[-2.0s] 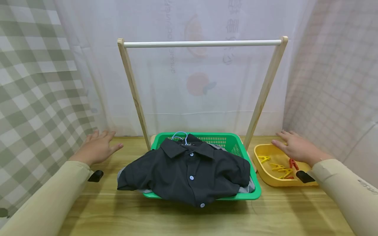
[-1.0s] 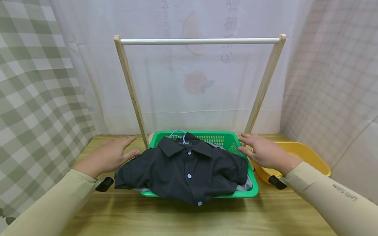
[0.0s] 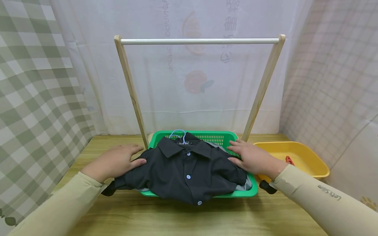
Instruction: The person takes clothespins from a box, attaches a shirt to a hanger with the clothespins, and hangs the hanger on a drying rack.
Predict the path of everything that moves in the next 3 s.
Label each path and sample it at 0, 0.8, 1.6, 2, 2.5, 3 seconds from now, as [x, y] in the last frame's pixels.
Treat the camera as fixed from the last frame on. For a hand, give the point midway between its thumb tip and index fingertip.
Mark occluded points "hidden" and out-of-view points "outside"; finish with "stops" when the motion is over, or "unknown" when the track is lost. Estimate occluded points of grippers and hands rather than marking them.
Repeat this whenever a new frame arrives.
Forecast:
black collared shirt: [188, 170] [188, 171] [190, 168] [192, 165] [194, 162] [198, 161]
light blue wire hanger: [184, 139] [184, 138] [187, 128] [190, 122] [192, 116] [201, 112]
left hand: [147, 155] [146, 158] [149, 150] [147, 150] [150, 143] [155, 136]
right hand: [231, 156] [231, 161] [237, 148] [239, 143] [243, 138] [247, 135]

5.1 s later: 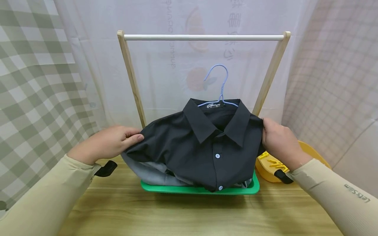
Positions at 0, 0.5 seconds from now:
left hand: [142, 143] [144, 158]

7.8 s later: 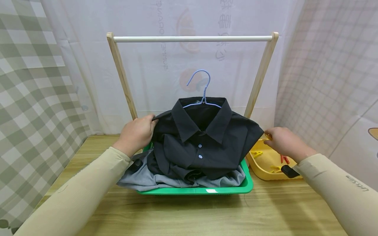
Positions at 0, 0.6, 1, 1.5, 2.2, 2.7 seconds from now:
yellow clothespin: [266, 137] [262, 120] [250, 117] [231, 117] [200, 118] [182, 116]
right hand: [270, 139] [263, 121] [250, 117] [231, 119] [201, 119] [183, 116]

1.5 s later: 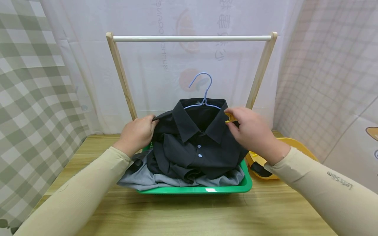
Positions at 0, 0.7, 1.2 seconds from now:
yellow clothespin: [230, 117] [199, 118] [182, 116]
right hand: [230, 119] [200, 119] [183, 116]

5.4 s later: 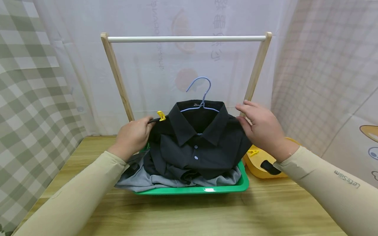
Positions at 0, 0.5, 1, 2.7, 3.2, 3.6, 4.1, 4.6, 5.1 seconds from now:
yellow clothespin: hidden [272, 167] [272, 167] hidden hidden hidden hidden hidden [269, 154]
right hand: [242, 112] [267, 124] [269, 156] unknown

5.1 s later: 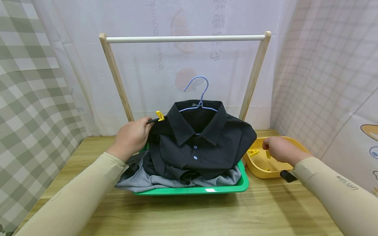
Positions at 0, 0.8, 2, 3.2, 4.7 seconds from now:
yellow clothespin: [268, 153] [260, 125] [242, 118] [236, 121] [239, 118]
right hand: [273, 151] [270, 125] [252, 117] [244, 120] [246, 118]

